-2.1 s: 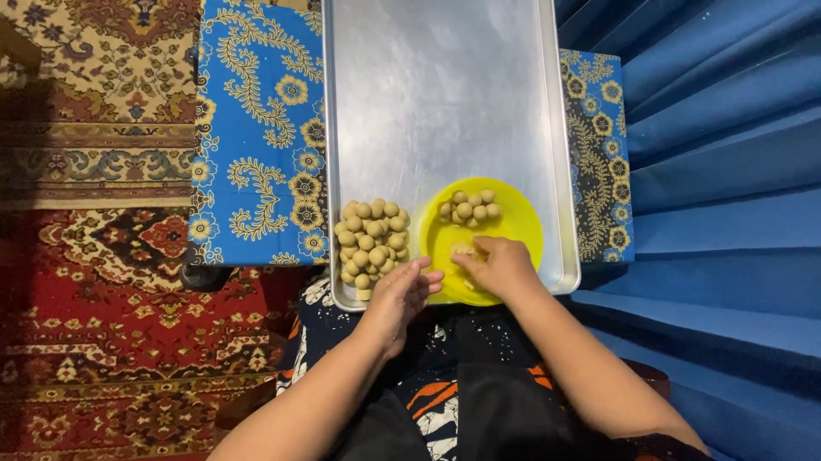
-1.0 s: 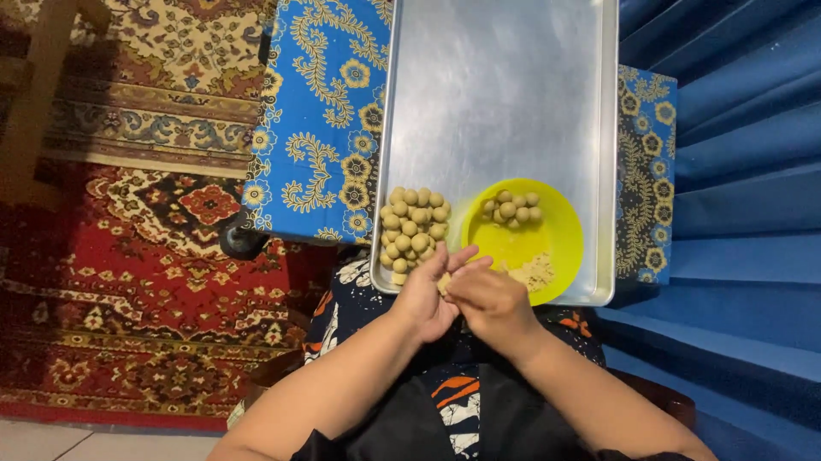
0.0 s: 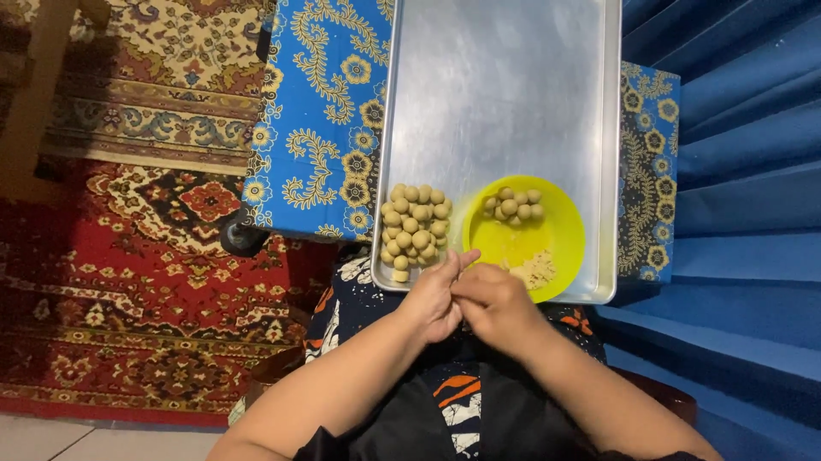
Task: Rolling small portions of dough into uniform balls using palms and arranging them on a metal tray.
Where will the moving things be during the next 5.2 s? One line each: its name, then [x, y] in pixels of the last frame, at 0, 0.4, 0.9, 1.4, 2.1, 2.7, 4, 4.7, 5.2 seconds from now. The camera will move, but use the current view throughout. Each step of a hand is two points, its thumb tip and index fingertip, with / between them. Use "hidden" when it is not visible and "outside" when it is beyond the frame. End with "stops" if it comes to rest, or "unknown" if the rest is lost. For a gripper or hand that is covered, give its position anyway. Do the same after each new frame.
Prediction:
left hand: [452, 250]/[474, 253] [452, 246]/[467, 240] [410, 229]/[445, 216] [456, 329]/[452, 225] [415, 350]/[440, 232] [448, 253]/[482, 256] [425, 248]/[477, 254] [417, 230]/[476, 237] [416, 215]/[479, 213]
right hand: [455, 297]/[445, 294] [514, 276]/[503, 265] [419, 319]/[434, 235] [426, 283]/[451, 217] [426, 281]/[464, 213] [422, 284]/[471, 199] [443, 309]/[438, 288] [412, 302]/[414, 241] [424, 288]/[438, 228]

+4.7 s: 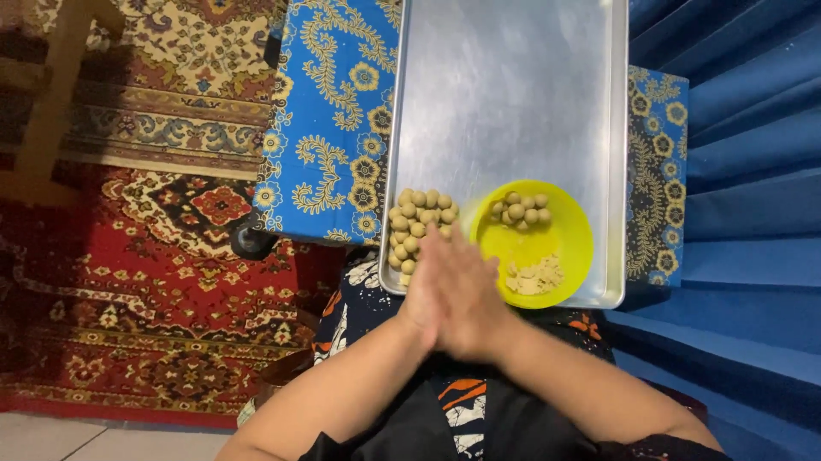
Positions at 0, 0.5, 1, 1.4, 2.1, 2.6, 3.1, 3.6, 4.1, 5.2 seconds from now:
left hand: [426, 236]/[484, 243] [424, 221]/[487, 219] [434, 242]/[507, 255] [438, 244]/[512, 258] [419, 240]/[499, 258] [427, 229]/[495, 243] [439, 242]/[507, 260] [430, 235]/[502, 249] [416, 240]/[495, 260] [443, 255]/[484, 261]
right hand: [421, 308]/[423, 248] [433, 294]/[446, 234] [455, 285]/[493, 197] [449, 290]/[490, 202] [470, 315]/[483, 209] [439, 298]/[444, 244] [448, 286]/[481, 205] [420, 349]/[439, 248] [475, 264]/[468, 239] [448, 310]/[449, 306]

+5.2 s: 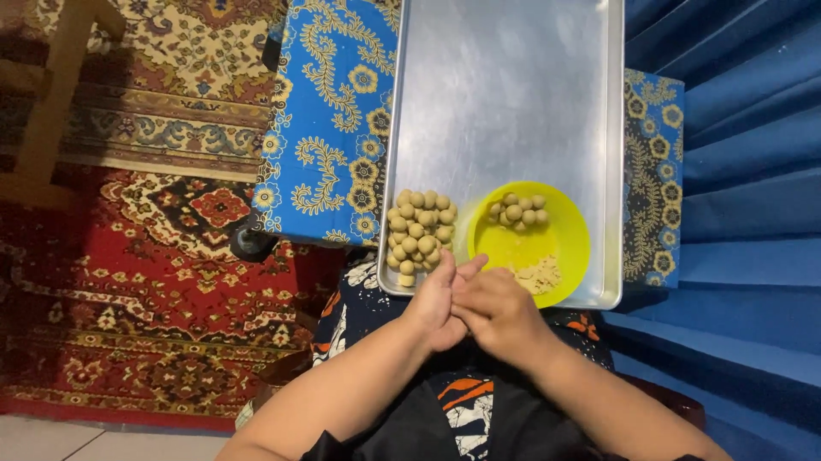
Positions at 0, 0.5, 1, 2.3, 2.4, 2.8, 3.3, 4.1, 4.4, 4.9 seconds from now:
small tan dough portion: hidden hidden hidden hidden hidden hidden [465, 292] [483, 292] [476, 293] [465, 296]
left hand: [441, 253]/[482, 259] [410, 238]/[471, 245] [455, 247]/[497, 256] [437, 343]/[450, 246] [443, 233]/[489, 245] [438, 236]/[500, 257] [438, 233]/[492, 261] [443, 242]/[489, 249] [447, 246]/[490, 252] [432, 238]/[493, 261]
right hand: [445, 308]/[447, 303] [428, 359]/[424, 264] [453, 268]/[474, 201] [430, 360]/[445, 257] [426, 294]/[466, 220] [435, 297]/[474, 210] [476, 285]/[464, 211] [493, 303]/[476, 259] [451, 309]/[453, 292] [492, 291]/[472, 240]

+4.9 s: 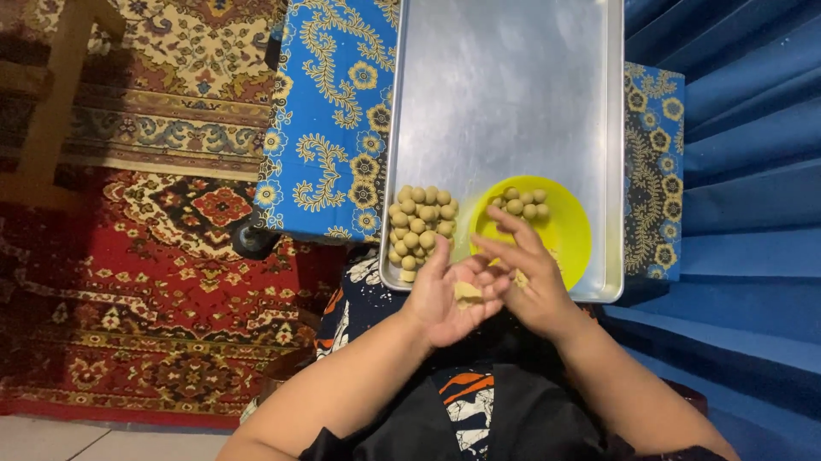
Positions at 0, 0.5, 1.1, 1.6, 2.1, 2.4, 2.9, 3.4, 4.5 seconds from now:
small tan dough portion: [467, 292] [465, 293] [463, 294] hidden hidden hidden hidden hidden [540, 299]
left hand: [434, 235]/[495, 258] [440, 231]/[487, 238] [440, 221]/[497, 240] [449, 240]/[507, 249] [440, 228]/[504, 245] [440, 222]/[508, 248] [439, 220]/[502, 237] [453, 243]/[530, 260] [487, 234]/[548, 263]
right hand: [495, 287]/[474, 236] [420, 315]/[455, 214] [443, 274]/[466, 213] [448, 263]/[479, 198] [417, 367]/[437, 251] [439, 274]/[466, 206] [438, 281]/[461, 211] [466, 285]/[482, 223] [538, 317]/[539, 266]

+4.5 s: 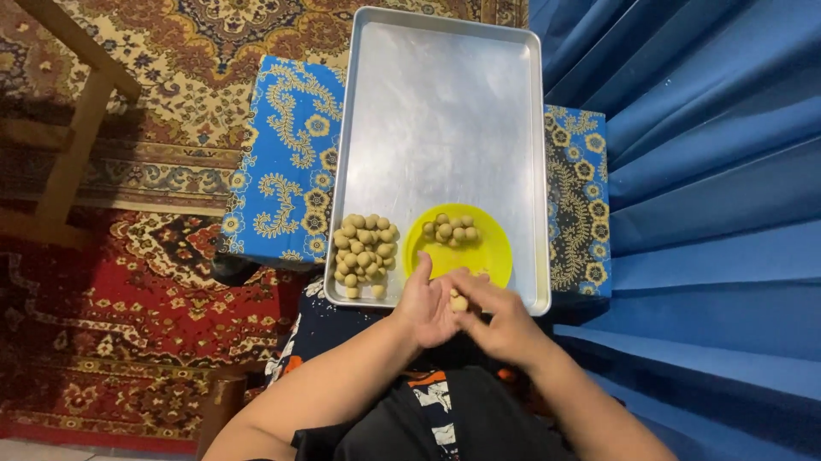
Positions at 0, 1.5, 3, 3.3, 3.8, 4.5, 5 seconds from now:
left hand: [415, 248]/[468, 272] [420, 280]/[472, 241] [425, 241]/[496, 258] [431, 249]/[502, 270] [435, 270]/[488, 258] [421, 250]/[494, 273] [419, 240]/[496, 259]
right hand: [453, 318]/[451, 273] [428, 316]/[447, 242] [438, 306]/[459, 228] [438, 293]/[482, 229] [428, 304]/[477, 226] [440, 302]/[461, 241] [441, 305]/[463, 237]

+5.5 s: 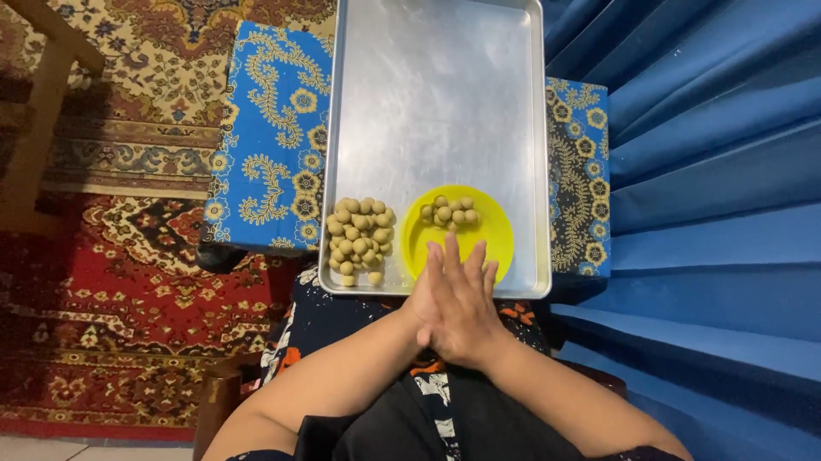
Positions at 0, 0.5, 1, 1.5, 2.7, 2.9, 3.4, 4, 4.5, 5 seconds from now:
small tan dough portion: hidden hidden hidden [459, 303] hidden hidden hidden hidden hidden [452, 286]
left hand: [430, 287]/[467, 232] [428, 231]/[490, 242] [424, 240]/[488, 255] [419, 241]/[487, 262] [423, 236]/[492, 253] [428, 219]/[497, 240] [420, 231]/[494, 253] [431, 239]/[491, 255] [432, 220]/[490, 232] [404, 237]/[459, 248]
right hand: [416, 333]/[438, 249] [430, 317]/[446, 244] [445, 290]/[461, 235] [441, 287]/[477, 216] [446, 287]/[469, 226] [424, 301]/[444, 233] [438, 301]/[456, 221] [437, 286]/[457, 221] [421, 294]/[437, 230] [458, 291]/[465, 259]

